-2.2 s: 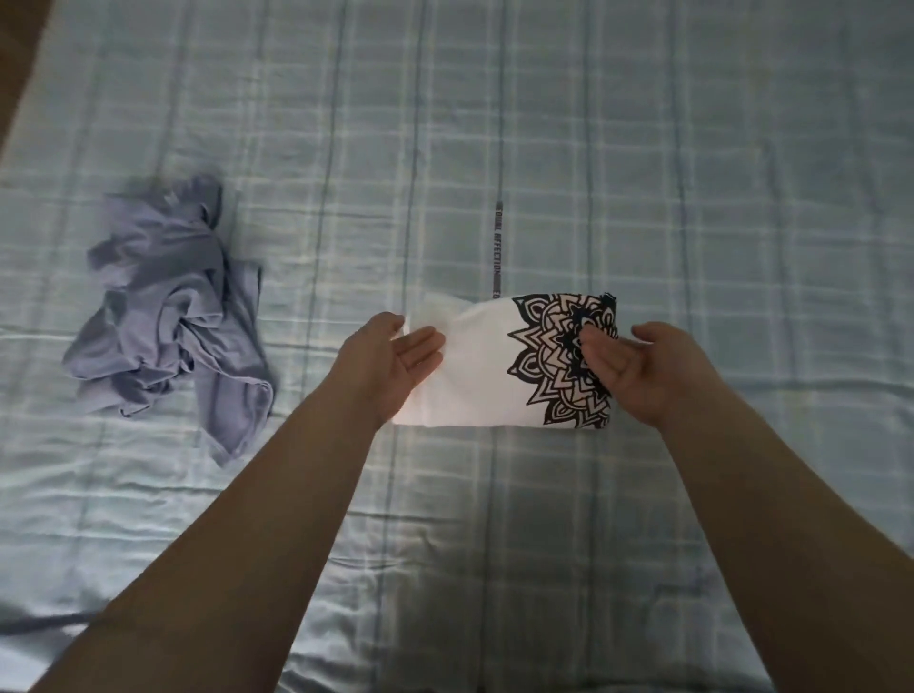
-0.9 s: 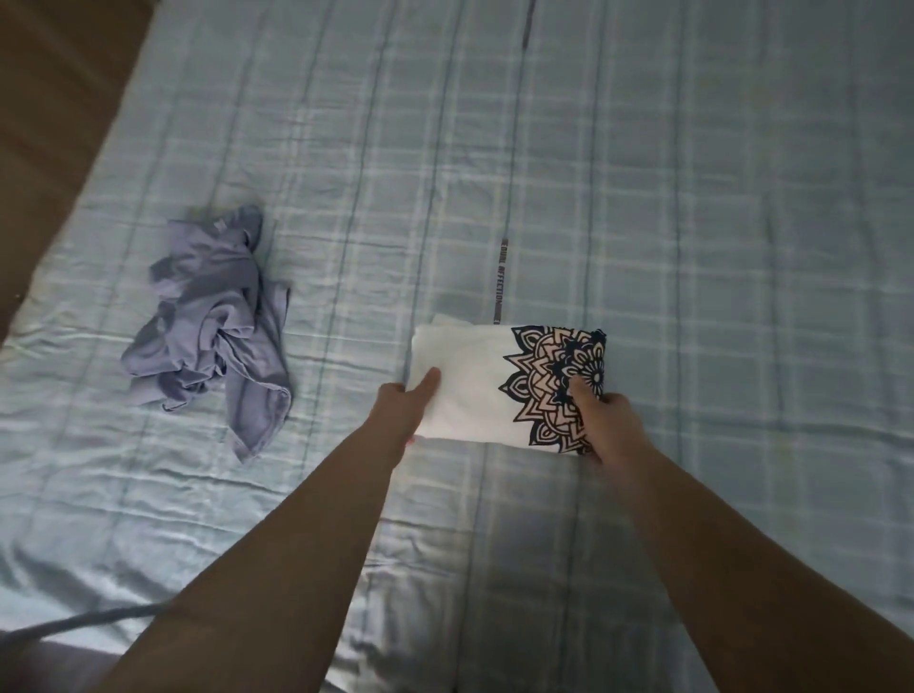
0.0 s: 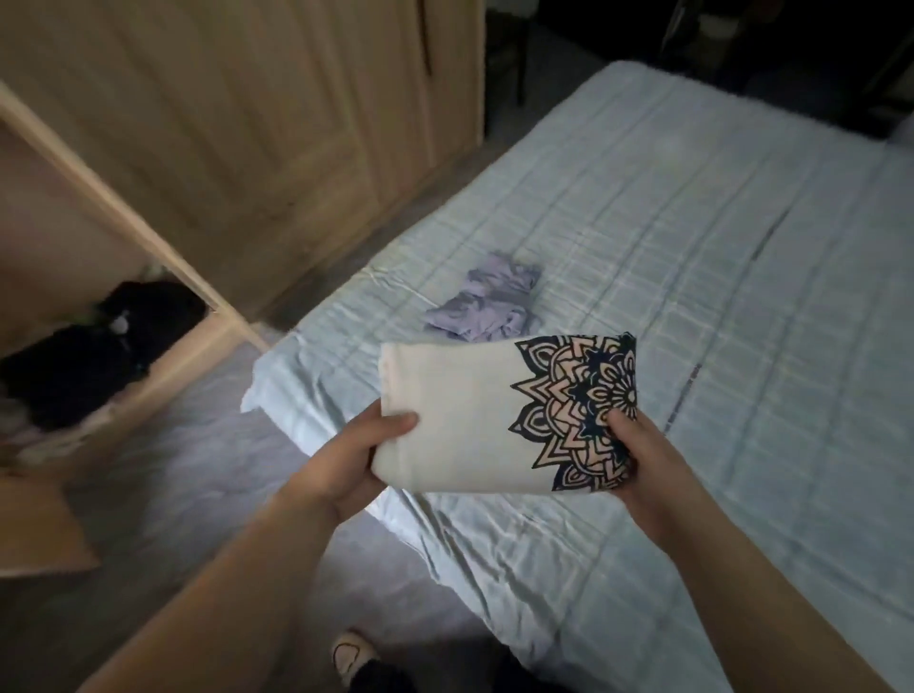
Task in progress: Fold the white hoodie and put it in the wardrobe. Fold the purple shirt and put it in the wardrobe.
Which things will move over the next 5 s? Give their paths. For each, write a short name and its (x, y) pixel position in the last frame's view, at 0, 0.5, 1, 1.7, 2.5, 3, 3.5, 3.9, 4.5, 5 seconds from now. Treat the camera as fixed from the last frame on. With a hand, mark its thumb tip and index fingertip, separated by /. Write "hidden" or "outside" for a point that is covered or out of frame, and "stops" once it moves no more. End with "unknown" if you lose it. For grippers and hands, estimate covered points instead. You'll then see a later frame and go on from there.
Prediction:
white hoodie with black mandala print: (507, 416) outside outside outside outside outside outside outside hidden hidden
left hand: (420, 421)/(434, 396) outside outside outside outside outside outside outside (99, 233)/(137, 201) (308, 264)/(331, 237)
right hand: (606, 413)/(589, 399) outside outside outside outside outside outside outside (158, 260)/(211, 231) (331, 290)/(379, 272)

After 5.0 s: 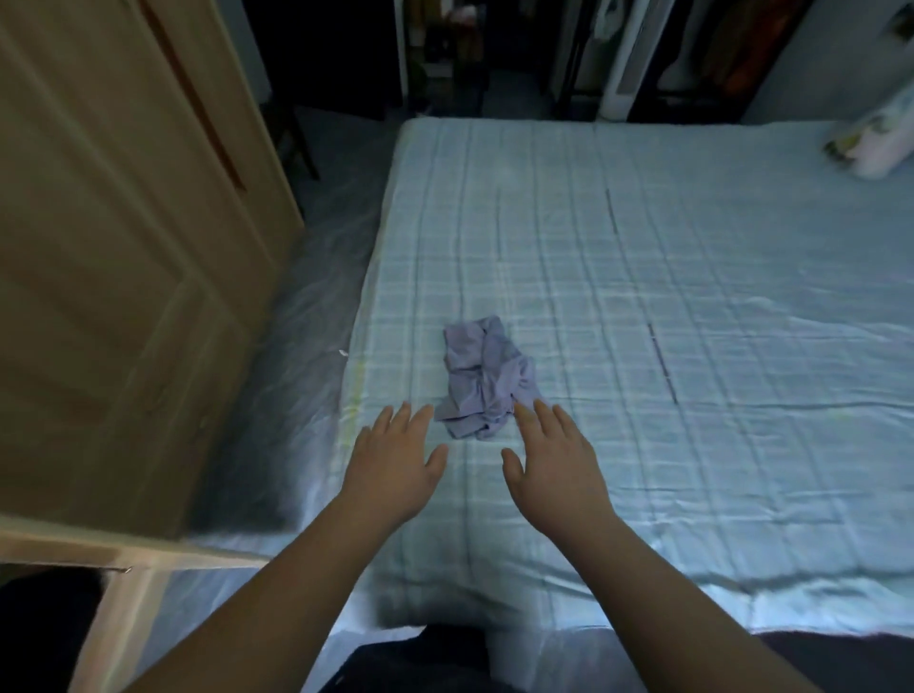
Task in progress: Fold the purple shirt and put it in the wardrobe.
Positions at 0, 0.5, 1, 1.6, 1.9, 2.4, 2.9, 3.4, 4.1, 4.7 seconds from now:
purple polo shirt: (486, 376) (486, 376) (490, 365) (533, 353) (601, 358) (840, 455) outside outside outside (913, 468)
left hand: (443, 442)/(424, 401) (463, 406)/(454, 407) (462, 404)/(458, 393) (529, 342)/(522, 336) (562, 326)/(572, 297) (851, 288)/(864, 295) outside outside outside (785, 261)/(777, 261)
right hand: (506, 452)/(521, 406) (526, 414)/(525, 398) (503, 412)/(505, 401) (543, 350)/(548, 351) (655, 278)/(652, 284) outside outside outside outside outside

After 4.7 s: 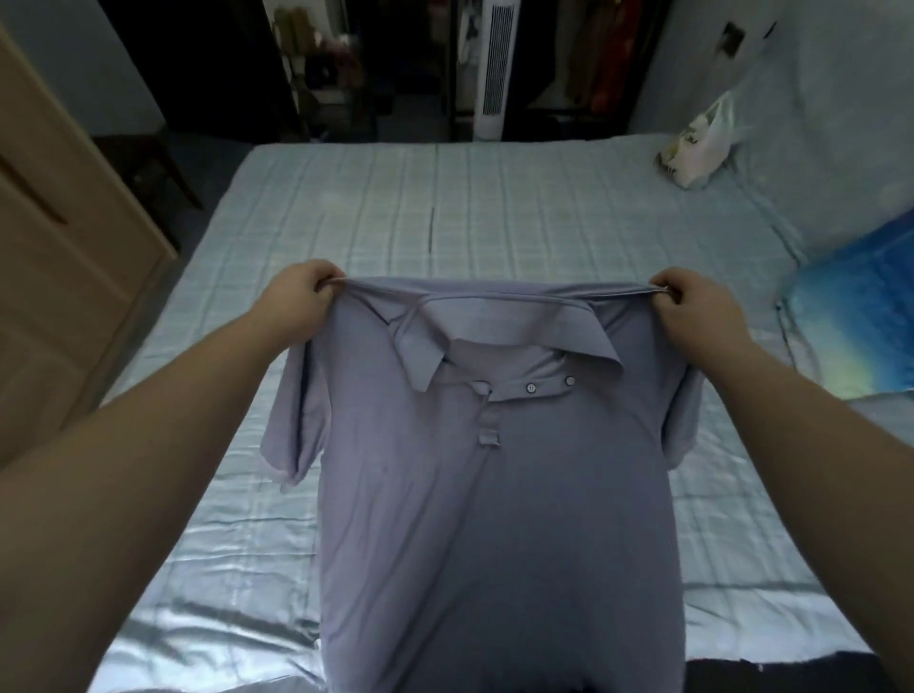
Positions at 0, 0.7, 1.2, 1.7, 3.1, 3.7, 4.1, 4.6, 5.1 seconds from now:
purple polo shirt: (497, 493) (461, 400) (453, 374) (463, 382) (462, 380) (467, 386) (470, 383) (460, 385) (445, 393)
left hand: (332, 286)/(342, 285) (389, 308)/(391, 315) (399, 311)/(397, 304) (424, 335)/(435, 318) (494, 346)/(498, 340) (573, 410)/(570, 400) (585, 379)/(582, 382) (517, 388)/(515, 391) (415, 372)/(416, 370)
right hand: (656, 296)/(647, 292) (531, 315)/(531, 318) (518, 314)/(518, 307) (507, 334)/(499, 324) (555, 348)/(555, 343) (595, 357)/(599, 361) (601, 351)/(604, 358) (509, 344)/(506, 348) (448, 353)/(446, 359)

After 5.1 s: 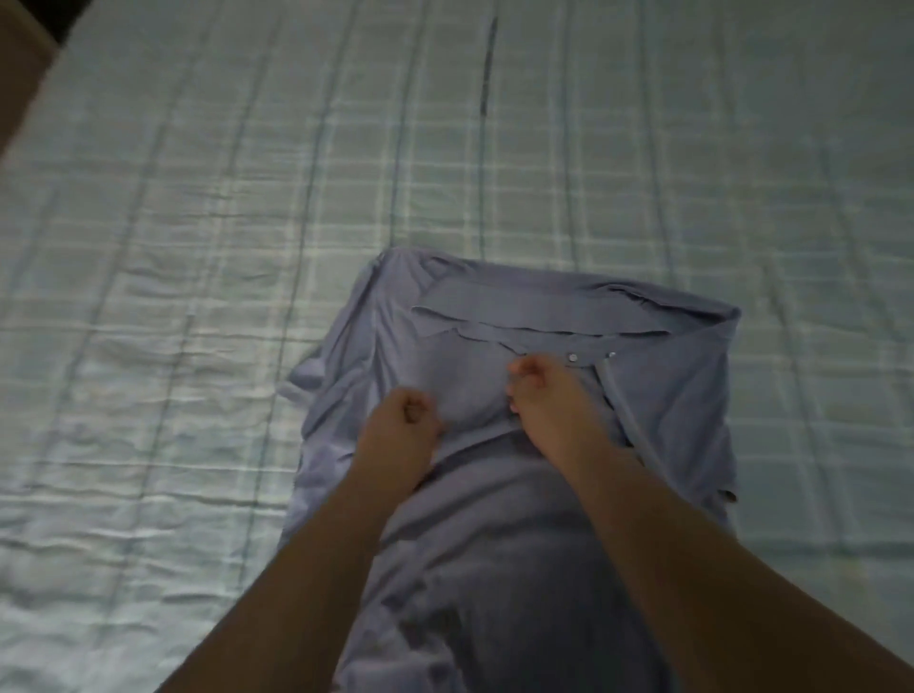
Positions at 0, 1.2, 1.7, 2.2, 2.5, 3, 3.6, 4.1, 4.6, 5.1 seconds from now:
purple polo shirt: (500, 479) (434, 426) (455, 442) (523, 447) (521, 470) (519, 514) (533, 680) outside outside (581, 609)
left hand: (434, 414)/(436, 413) (251, 342)/(241, 345) (301, 273)/(295, 279) (404, 393)/(410, 364) (403, 425)/(390, 380) outside/(266, 635) outside outside outside (295, 476)/(303, 466)
right hand: (512, 371)/(506, 381) (316, 329)/(314, 285) (341, 367)/(378, 321) (454, 389)/(465, 339) (443, 399)/(456, 356) outside outside outside outside (846, 488)/(840, 484)

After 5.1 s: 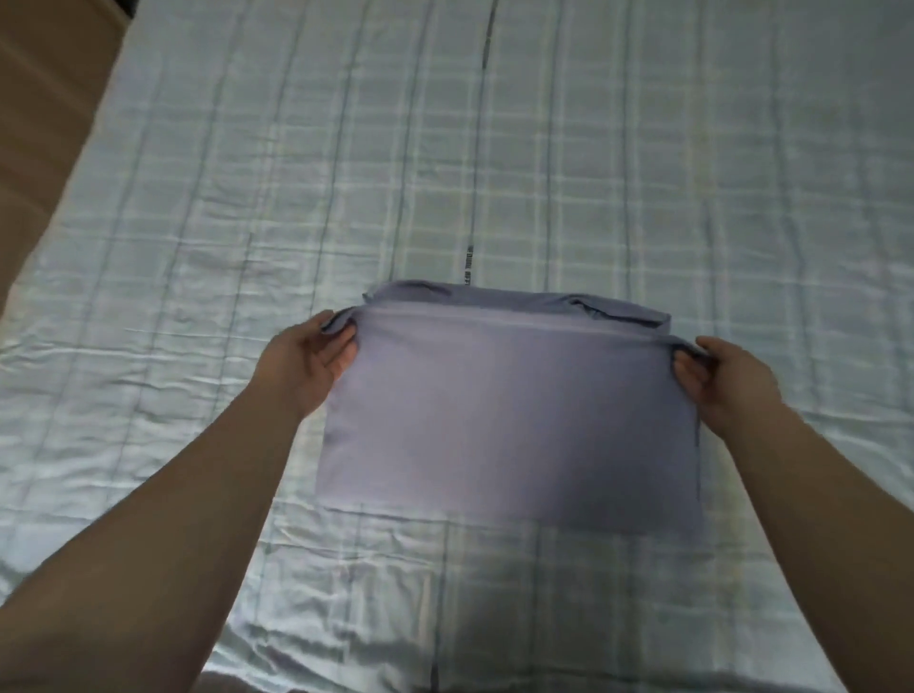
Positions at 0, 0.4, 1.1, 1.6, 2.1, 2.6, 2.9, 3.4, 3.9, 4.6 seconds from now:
purple polo shirt: (511, 410) (511, 390) (504, 387) (504, 387) (508, 377) (498, 371) (458, 353) (413, 375) (408, 377) (428, 416)
left hand: (333, 324)/(338, 317) (380, 305)/(357, 277) (392, 416)/(382, 378) (519, 370)/(525, 350) (704, 325)/(665, 296) (647, 299)/(638, 282) (504, 240)/(503, 231) (357, 295)/(345, 284) (330, 430)/(314, 431) (359, 490)/(358, 494)
right hand: (703, 347)/(696, 343) (680, 310)/(696, 299) (618, 431)/(639, 398) (646, 451)/(661, 435) (654, 469)/(672, 483) (621, 467)/(642, 462) (457, 443)/(463, 411) (315, 460)/(320, 422) (450, 457)/(479, 462) (518, 487)/(506, 493)

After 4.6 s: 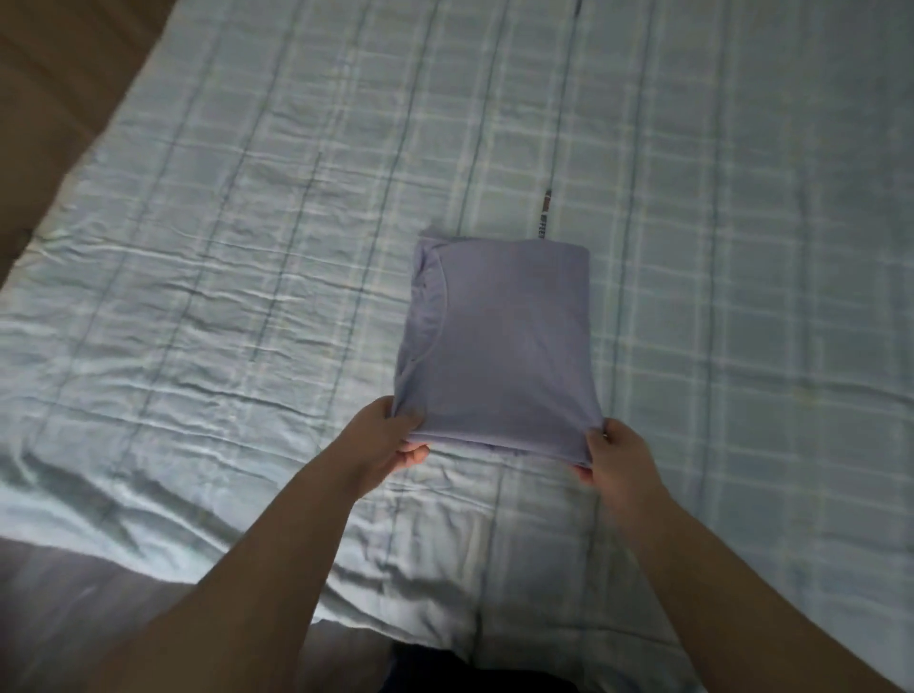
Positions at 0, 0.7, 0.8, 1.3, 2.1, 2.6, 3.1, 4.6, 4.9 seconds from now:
purple polo shirt: (500, 349) (498, 390) (500, 365) (507, 346) (507, 356) (510, 359) (439, 435) hidden hidden
left hand: (422, 415)/(421, 419) (393, 446)/(405, 441) (397, 389)/(399, 377) (447, 330)/(456, 290) (434, 339)/(421, 347) (436, 346)/(435, 340) (36, 523)/(107, 385) unknown
right hand: (590, 432)/(578, 436) (608, 449)/(605, 425) (607, 394)/(596, 384) (590, 329)/(590, 306) (581, 362)/(599, 370) (584, 368)/(585, 374) (733, 440)/(650, 349) unknown

